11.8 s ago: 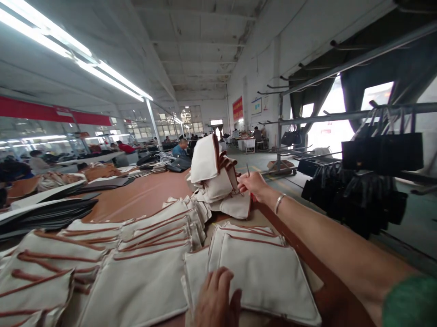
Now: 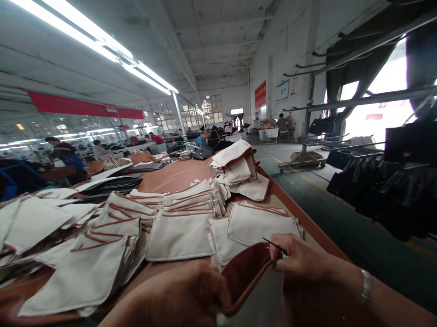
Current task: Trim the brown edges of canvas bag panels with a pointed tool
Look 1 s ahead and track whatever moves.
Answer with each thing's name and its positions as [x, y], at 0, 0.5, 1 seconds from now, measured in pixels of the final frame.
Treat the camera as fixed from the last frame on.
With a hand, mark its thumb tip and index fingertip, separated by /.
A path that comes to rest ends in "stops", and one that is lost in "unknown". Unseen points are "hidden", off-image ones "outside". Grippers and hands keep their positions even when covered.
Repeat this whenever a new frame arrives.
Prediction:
thin dark pointed tool: [275, 245] [280, 258] [294, 260]
white canvas bag panel with brown edge: [254, 289] [264, 295] [275, 283]
left hand: outside outside/[256, 296] [290, 301]/[274, 301]
right hand: [279, 272]/[278, 265] [276, 302]/[276, 292] [295, 299]/[295, 291]

